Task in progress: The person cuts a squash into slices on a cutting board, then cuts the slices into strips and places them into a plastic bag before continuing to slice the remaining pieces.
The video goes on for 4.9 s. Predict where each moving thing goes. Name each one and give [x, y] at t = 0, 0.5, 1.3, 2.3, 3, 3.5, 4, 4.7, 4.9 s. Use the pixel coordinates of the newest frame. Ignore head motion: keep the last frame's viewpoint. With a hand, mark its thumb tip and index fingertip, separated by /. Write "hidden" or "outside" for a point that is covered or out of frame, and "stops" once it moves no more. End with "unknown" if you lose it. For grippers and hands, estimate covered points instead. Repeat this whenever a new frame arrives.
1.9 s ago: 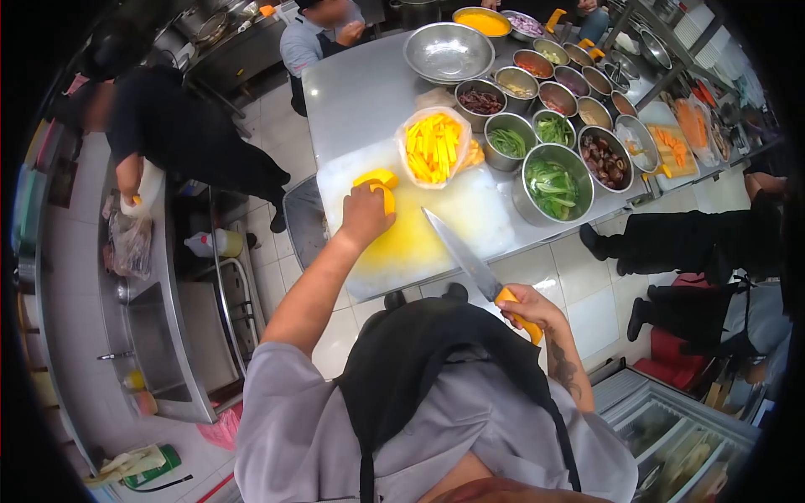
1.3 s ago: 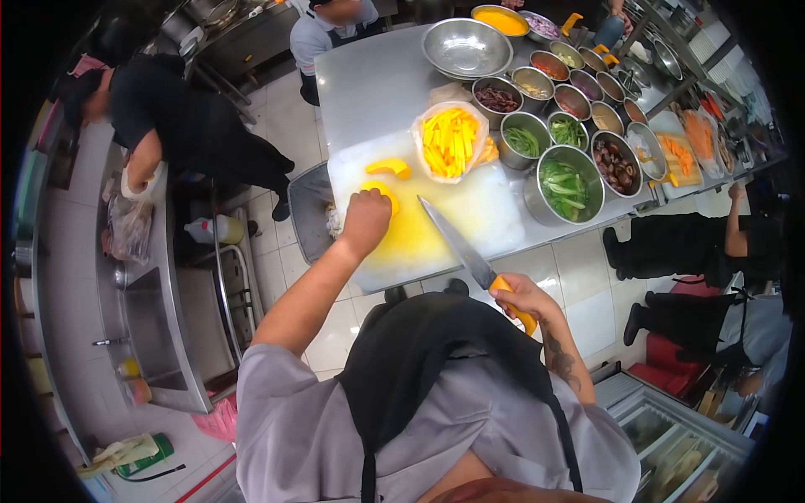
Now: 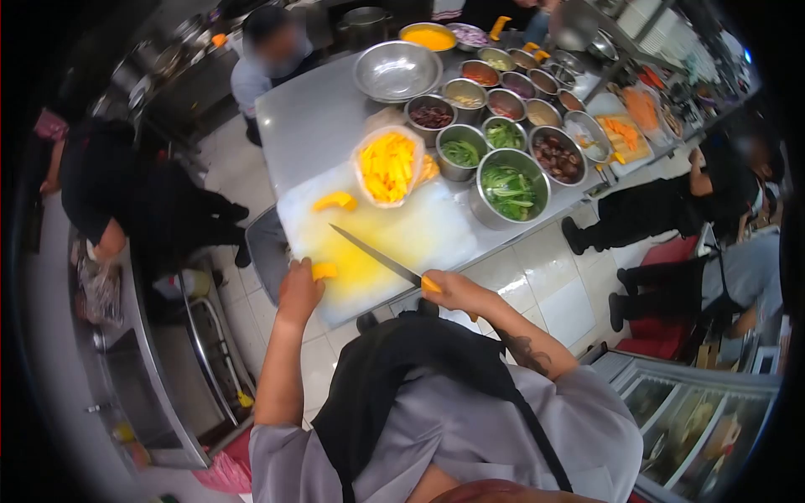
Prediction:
large knife with orange handle: [405, 273] [367, 279] [325, 268] [310, 266] [302, 266] [299, 265] [309, 265] [310, 269] [318, 268]
right hand: [425, 294]/[427, 286] [396, 298]/[400, 291] [359, 286]/[361, 277] [335, 286]/[343, 278] [332, 285]/[341, 279] [330, 286]/[338, 279] [337, 284]/[346, 277] [340, 289]/[349, 283] [345, 290]/[353, 282]

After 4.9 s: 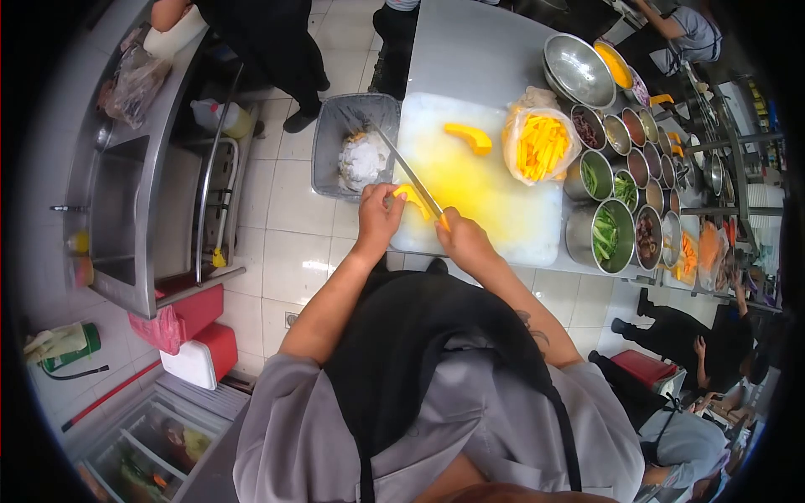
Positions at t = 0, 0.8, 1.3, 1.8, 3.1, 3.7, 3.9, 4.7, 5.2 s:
large knife with orange handle: [420, 187] [421, 191] [414, 189] [409, 190] [433, 191] [431, 183] [437, 184] [437, 201] [447, 204]
curved yellow squash slice: [410, 194] [413, 195] [416, 193] [417, 193] [430, 195] [445, 193] [445, 193] [443, 182] [447, 180]
left hand: [403, 197]/[397, 189] [407, 199]/[401, 188] [404, 200]/[399, 193] [402, 200]/[399, 195] [414, 202]/[413, 195] [425, 234]/[449, 213] [429, 241]/[453, 221] [437, 230]/[450, 203] [443, 216]/[448, 190]
right hand: [436, 225]/[446, 223] [437, 226]/[446, 224] [432, 226]/[442, 225] [428, 226]/[438, 224] [438, 226]/[446, 220] [451, 229]/[460, 207] [454, 226]/[465, 209] [462, 245]/[474, 218] [471, 251]/[484, 223]

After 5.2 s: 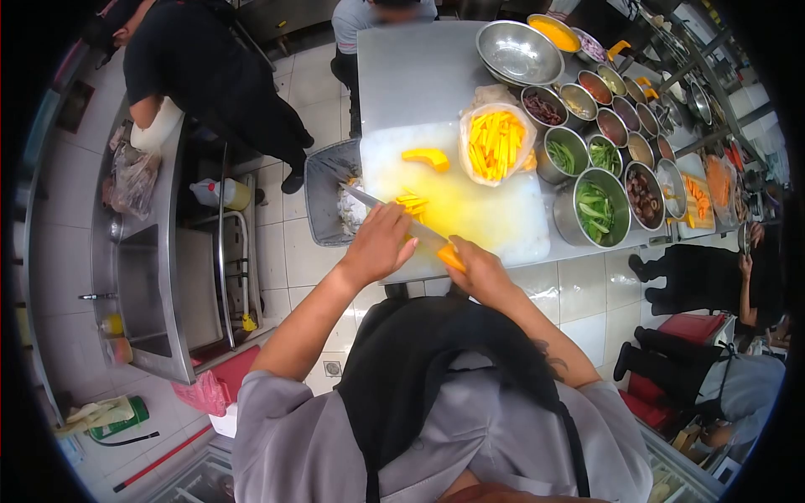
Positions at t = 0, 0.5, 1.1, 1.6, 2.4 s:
large knife with orange handle: [413, 229] [432, 228] [473, 254] [462, 259] [467, 237]
curved yellow squash slice: [406, 207] [405, 218] [423, 231] [419, 223] [440, 170]
left hand: [412, 241]/[410, 216] [398, 239]/[389, 211] [430, 240]/[429, 217] [432, 221]/[408, 197] [447, 174]/[433, 154]
right hand: [449, 267]/[453, 236] [462, 272]/[465, 245] [493, 281]/[484, 276] [484, 280]/[472, 280] [479, 262]/[470, 260]

